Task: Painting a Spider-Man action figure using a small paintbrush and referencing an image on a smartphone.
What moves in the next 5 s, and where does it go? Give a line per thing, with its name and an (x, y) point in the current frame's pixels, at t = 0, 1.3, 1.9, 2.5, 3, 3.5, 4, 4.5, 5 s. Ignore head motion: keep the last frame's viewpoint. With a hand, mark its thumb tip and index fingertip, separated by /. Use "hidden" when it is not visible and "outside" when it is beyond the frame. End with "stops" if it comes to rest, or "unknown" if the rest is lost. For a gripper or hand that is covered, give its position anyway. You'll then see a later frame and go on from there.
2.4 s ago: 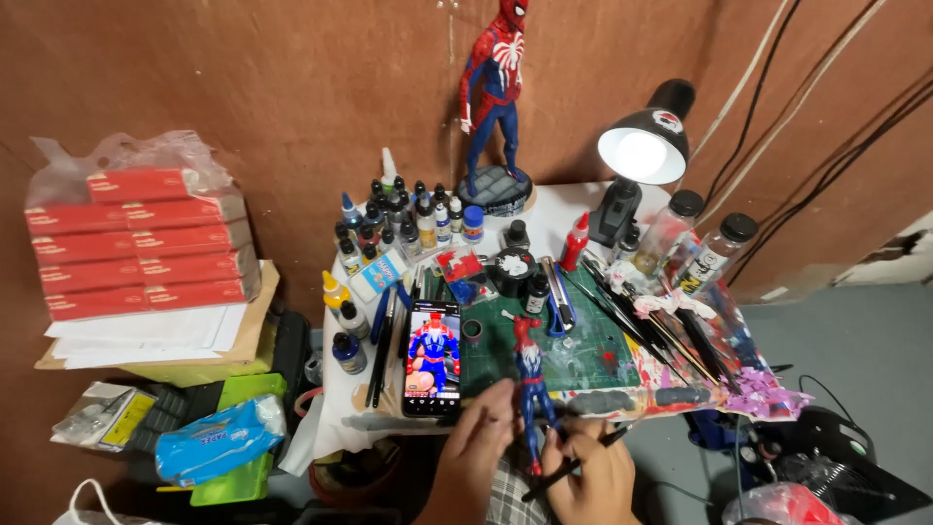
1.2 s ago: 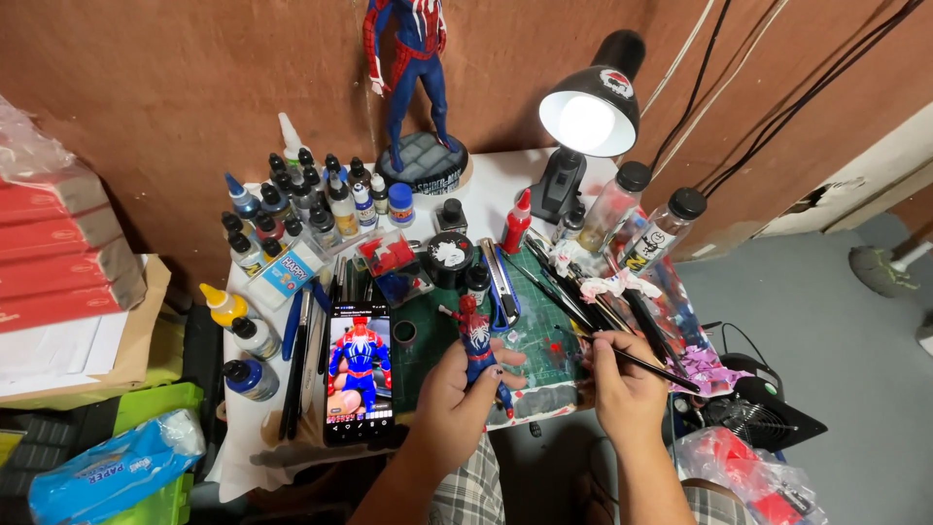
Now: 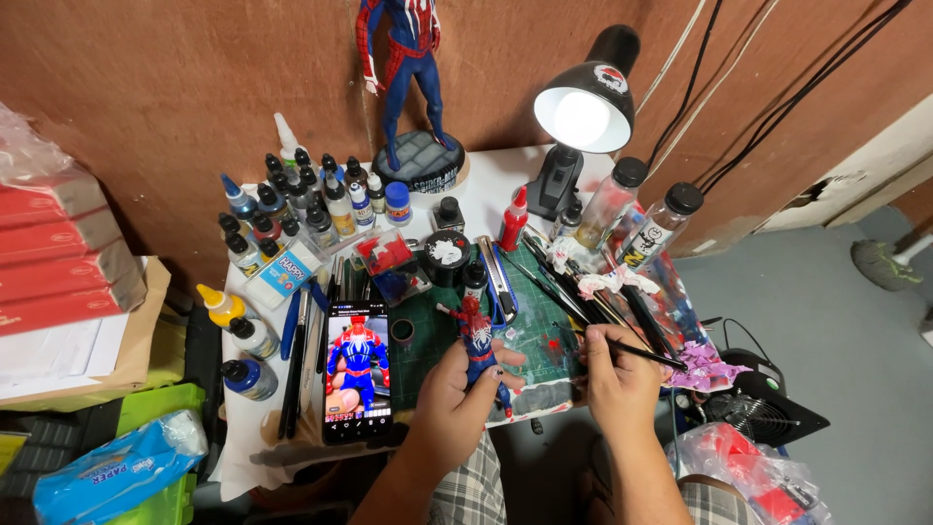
small Spider-Man action figure: (481, 350) (482, 350) (561, 448) (559, 443) (558, 441) (554, 435) (511, 438) (509, 445) (520, 455)
thin black-handled paintbrush: (630, 349) (654, 355) outside outside outside outside (663, 467) (639, 474) (660, 521)
left hand: (491, 367)/(504, 348) (496, 368)/(508, 355) (572, 482)/(589, 447) (568, 477)/(586, 438) (569, 475)/(587, 437) (571, 465)/(590, 442) (528, 466)/(542, 445) (527, 473)/(540, 451) (540, 484)/(550, 448)
right hand: (596, 332)/(587, 336) (641, 347)/(633, 335) outside outside outside (705, 518)/(688, 501) (642, 461)/(614, 450) (606, 466)/(600, 448) (615, 514)/(613, 495)

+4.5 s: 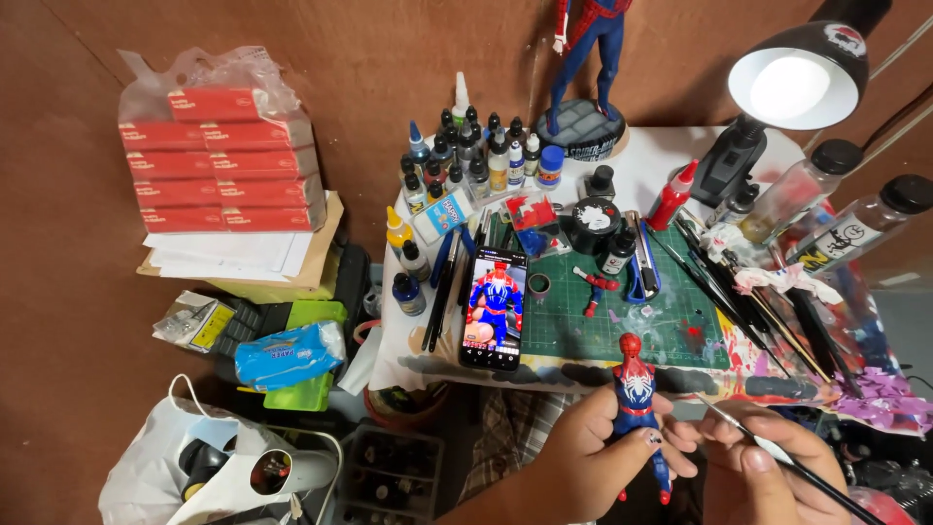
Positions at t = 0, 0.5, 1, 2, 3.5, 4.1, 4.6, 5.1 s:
small Spider-Man action figure: (636, 403) (647, 414) (729, 470) (742, 483) (738, 477) stops
thin black-handled paintbrush: (787, 461) (815, 502) outside outside outside outside outside outside
left hand: (652, 432)/(668, 417) (665, 444)/(680, 416) (738, 496)/(760, 467) (750, 505)/(780, 474) (738, 500)/(776, 470) stops
right hand: (748, 444)/(742, 427) (758, 483)/(758, 465) outside outside outside outside outside outside

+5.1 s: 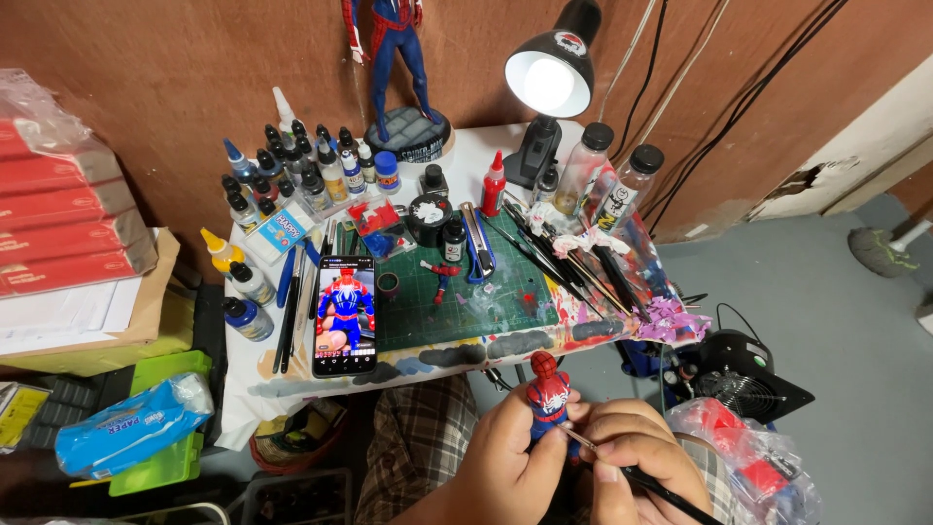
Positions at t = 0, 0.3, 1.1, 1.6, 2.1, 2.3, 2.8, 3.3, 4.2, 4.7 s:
thin black-handled paintbrush: (646, 480) (645, 480) (646, 481) (647, 480) (646, 481) (647, 481) (647, 481) (647, 481) (666, 470) (652, 477)
right hand: (605, 454)/(600, 453) (605, 453)/(601, 454) (606, 457)/(602, 455) (607, 452)/(602, 454) (606, 458)/(602, 457) (607, 455)/(602, 456) (606, 454)/(603, 455) (607, 456)/(605, 454) (626, 452)/(618, 444) (614, 451)/(615, 453)

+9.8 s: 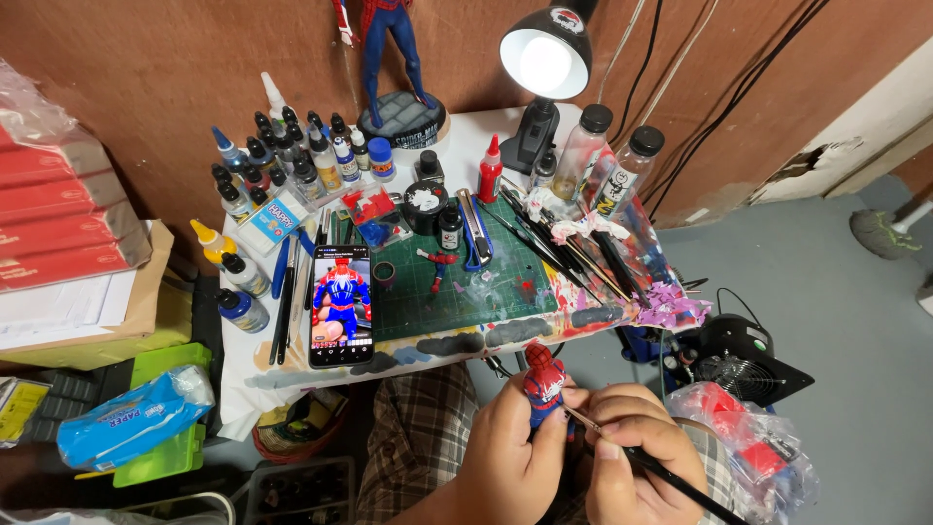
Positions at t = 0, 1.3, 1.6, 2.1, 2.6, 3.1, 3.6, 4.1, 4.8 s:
small Spider-Man action figure: (545, 395) (445, 320) (447, 323) (477, 355) (480, 360) (487, 359) (497, 348) (503, 366) (511, 414)
thin black-handled paintbrush: (653, 465) (581, 285) (607, 299) (605, 402) (600, 415) (621, 410) (643, 403) (633, 426) (608, 460)
left hand: (552, 409)/(563, 379) (458, 336)/(470, 316) (463, 340)/(475, 321) (495, 368)/(506, 350) (498, 373)/(510, 352) (506, 374)/(517, 348) (501, 369)/(526, 329) (511, 390)/(533, 357) (531, 442)/(531, 388)
right hand: (605, 433)/(604, 434) (546, 278)/(543, 274) (572, 289)/(568, 282) (551, 390)/(553, 385) (546, 393)/(545, 394) (569, 398)/(572, 391) (587, 378)/(588, 369) (596, 415)/(596, 401) (586, 453)/(583, 444)

